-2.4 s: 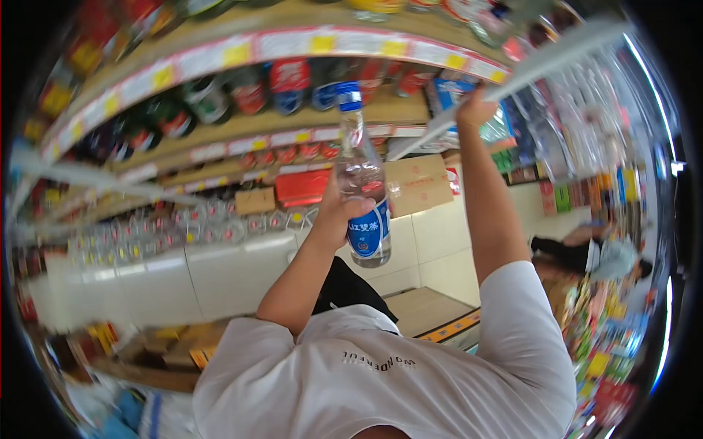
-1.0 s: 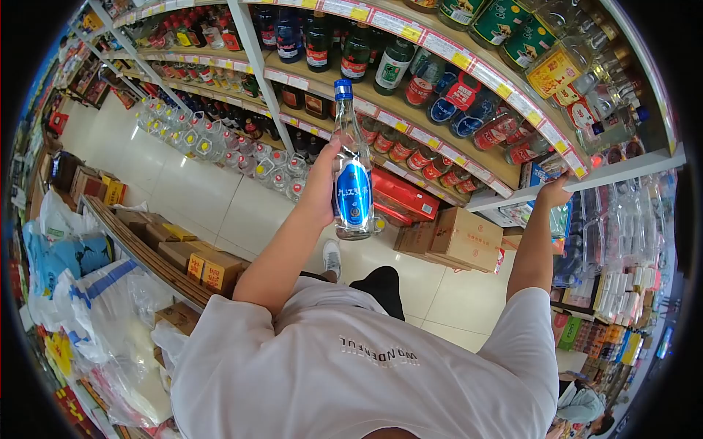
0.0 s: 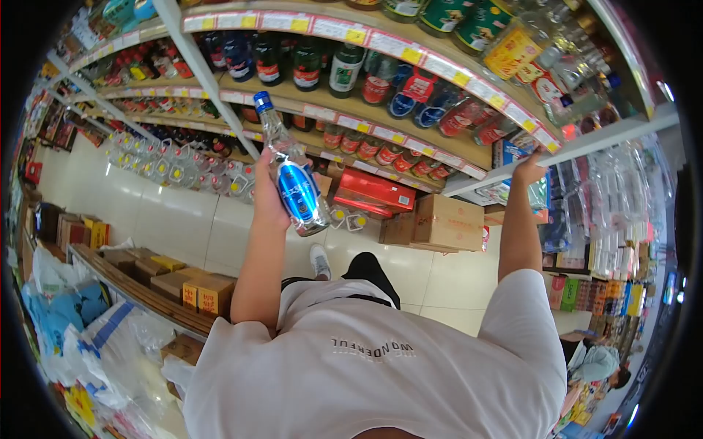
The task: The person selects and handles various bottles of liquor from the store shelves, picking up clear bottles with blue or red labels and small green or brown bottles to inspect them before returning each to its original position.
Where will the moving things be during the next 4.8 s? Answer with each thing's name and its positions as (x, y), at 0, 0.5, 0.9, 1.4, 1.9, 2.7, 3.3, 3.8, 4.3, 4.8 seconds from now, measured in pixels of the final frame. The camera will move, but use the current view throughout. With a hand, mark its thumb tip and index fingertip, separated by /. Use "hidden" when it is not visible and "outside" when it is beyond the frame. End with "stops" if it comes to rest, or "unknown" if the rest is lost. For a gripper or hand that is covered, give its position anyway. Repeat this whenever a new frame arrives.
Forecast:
clear bottle with blue label and blue cap: (292, 178) (269, 193) (255, 191) (269, 186) (283, 181) (295, 186) (270, 170) (277, 175) (328, 187) (360, 198)
clear bottle with red label and red cap: (378, 80) (378, 80) (378, 80) hidden hidden (370, 113) (343, 179) (326, 198) (371, 207) (403, 210)
left hand: (264, 151)/(298, 151) (241, 169)/(272, 160) (223, 170)/(252, 154) (238, 166)/(263, 151) (253, 157)/(278, 146) (267, 162)/(290, 151) (252, 138)/(283, 141) (270, 139)/(297, 156) (324, 150)/(349, 171) (370, 178)/(370, 172)
right hand: (540, 145)/(539, 150) (508, 164)/(519, 177) (365, 122)/(392, 98) (364, 69)/(388, 55) (372, 64)/(386, 54) (361, 112)/(374, 93) (352, 122)/(344, 130) (348, 141)/(331, 144) (396, 161)/(381, 161) (426, 169)/(411, 167)

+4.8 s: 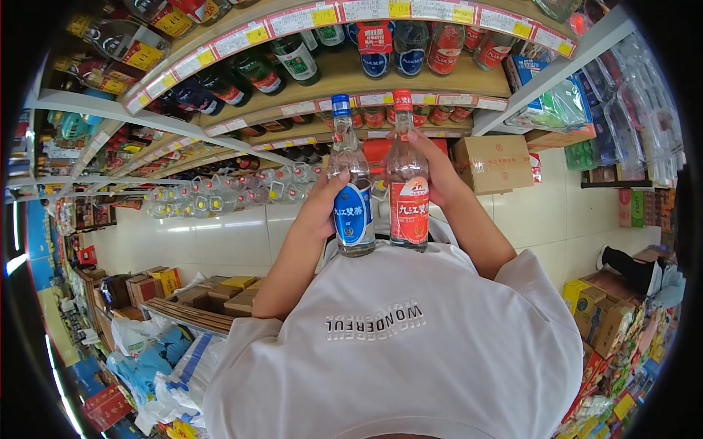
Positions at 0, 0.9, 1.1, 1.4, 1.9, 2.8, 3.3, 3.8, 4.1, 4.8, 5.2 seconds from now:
clear bottle with blue label and blue cap: (350, 193) (337, 104) (340, 81) (344, 62) (341, 58) stops
clear bottle with red label and red cap: (408, 187) (433, 199) (444, 203) (454, 207) (457, 202) (476, 172) (489, 98) (483, 66) (476, 61) stops
left hand: (346, 172)/(355, 159) (342, 76)/(329, 66) (350, 54)/(330, 41) (355, 41)/(328, 18) (347, 43)/(320, 18) (356, 71)/(320, 49) (319, 193)/(303, 179) (320, 248)/(313, 242) (321, 251)/(314, 245) (327, 237)/(315, 228) (333, 231)/(320, 217)
right hand: (409, 136)/(395, 137) (444, 158)/(438, 148) (461, 164)/(456, 154) (474, 169)/(469, 161) (476, 164)/(471, 157) (488, 135)/(490, 133) (495, 62)/(500, 60) (491, 37)/(510, 29) (480, 38)/(497, 26) (479, 38)/(486, 27) (486, 41)/(492, 29)

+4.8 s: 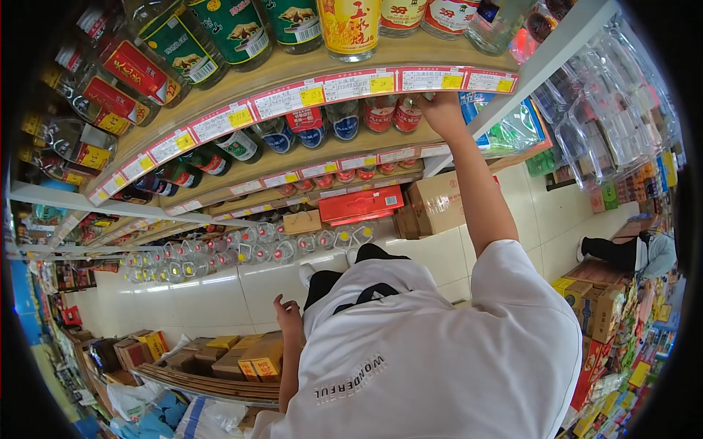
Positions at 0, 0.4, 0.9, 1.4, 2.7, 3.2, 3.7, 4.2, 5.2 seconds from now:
small green bottle with yellow label and red cap: hidden hidden hidden hidden (100, 220) (100, 220) (100, 220) (100, 220) (88, 252)
left hand: (293, 304)/(282, 296) (298, 298)/(284, 286) (292, 308)/(281, 302) (286, 334)/(287, 334) (223, 342)/(224, 340) (170, 345)/(173, 344) (161, 331)/(164, 331) (145, 317)/(148, 316) (111, 289)/(113, 284)
right hand: (412, 91)/(419, 76) (419, 93)/(425, 77) (427, 104)/(434, 86) (410, 139)/(425, 123) (132, 265)/(130, 264) (117, 247)/(112, 241) (108, 236)/(103, 227) (84, 232)/(85, 222) (79, 250)/(82, 247)

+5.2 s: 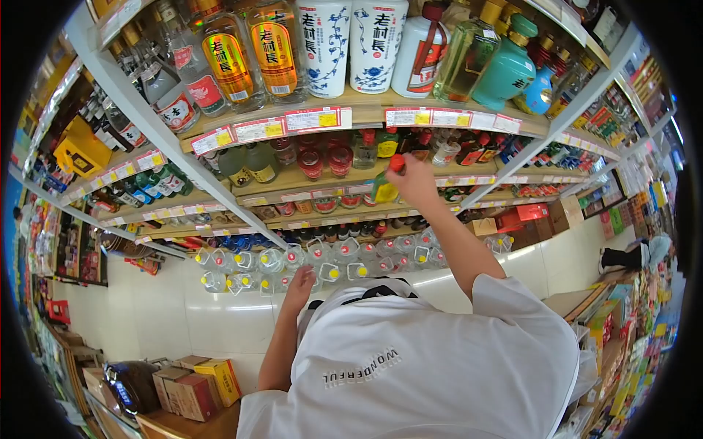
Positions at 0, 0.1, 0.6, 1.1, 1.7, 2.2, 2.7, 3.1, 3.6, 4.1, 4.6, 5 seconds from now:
small green bottle with yellow label and red cap: (387, 184) (375, 210) (387, 265) (403, 267) (415, 277) (413, 275) (397, 267) (398, 258) (399, 278) (405, 283) (408, 290) (409, 289)
left hand: (313, 277)/(311, 270) (325, 254)/(329, 245) (370, 243)/(404, 261) (386, 248)/(422, 258) (399, 263)/(434, 266) (403, 270)/(435, 260) (380, 263)/(417, 252) (380, 255)/(418, 243) (380, 283)/(420, 264) (388, 293)/(426, 268) (392, 295)/(435, 272) (393, 293)/(435, 272)
right hand: (387, 170)/(400, 168) (376, 191)/(388, 188) (400, 233)/(410, 235) (529, 148)/(536, 151) (529, 139)/(527, 142) stops

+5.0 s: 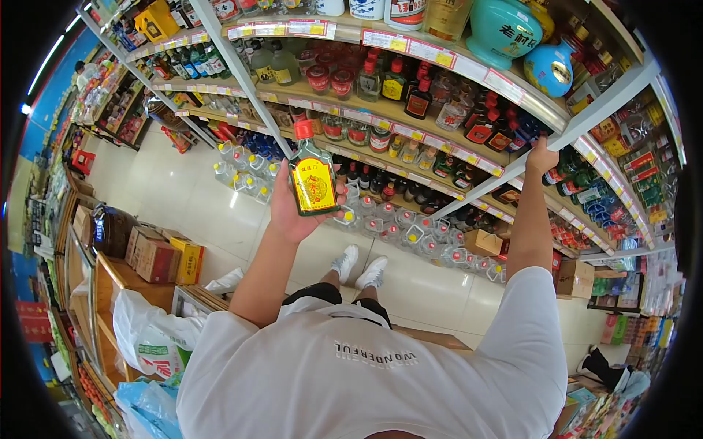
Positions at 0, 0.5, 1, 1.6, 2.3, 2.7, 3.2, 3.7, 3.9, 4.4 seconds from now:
small green bottle with yellow label and red cap: (313, 178) (312, 177) (308, 176) (316, 177) (327, 172) (290, 131) (280, 74) (295, 75) stops
left hand: (284, 159)/(336, 166) (284, 158)/(334, 163) (274, 159)/(327, 162) (285, 161)/(330, 163) (312, 160)/(333, 160) (276, 122)/(285, 115) (282, 75)/(276, 67) (297, 77)/(291, 66) (296, 80)/(289, 67) (291, 80)/(289, 64)
right hand: (544, 132)/(541, 138) (544, 132)/(542, 138) (543, 133)/(541, 138) (542, 132)/(542, 138) (543, 132)/(541, 139) (543, 134)/(541, 140) (551, 138)/(550, 147) (552, 143)/(553, 149) stops

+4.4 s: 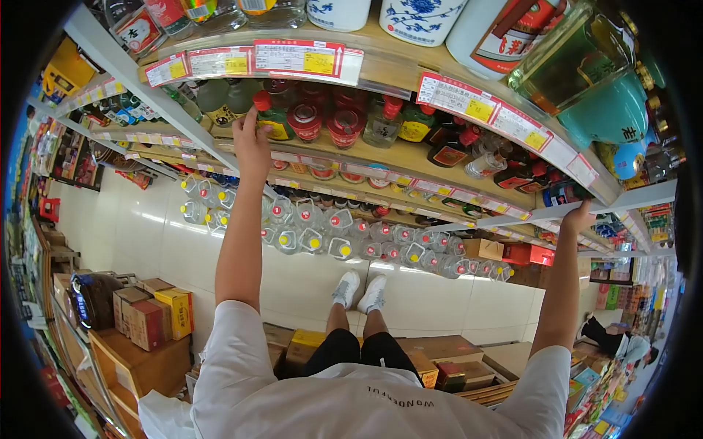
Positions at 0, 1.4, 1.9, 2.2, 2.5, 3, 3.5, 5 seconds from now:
small clear flat bottle with white label and red cap: (382, 125) (398, 164) (429, 254) (440, 265) (438, 276) (426, 286) (430, 286) (402, 268)
left hand: (263, 128)/(257, 104) (423, 158)/(411, 146) (431, 210)/(443, 209) (444, 225)/(454, 224) (448, 243)/(454, 238) (435, 259)/(448, 256) (448, 263)/(455, 258) (377, 239)/(391, 240)

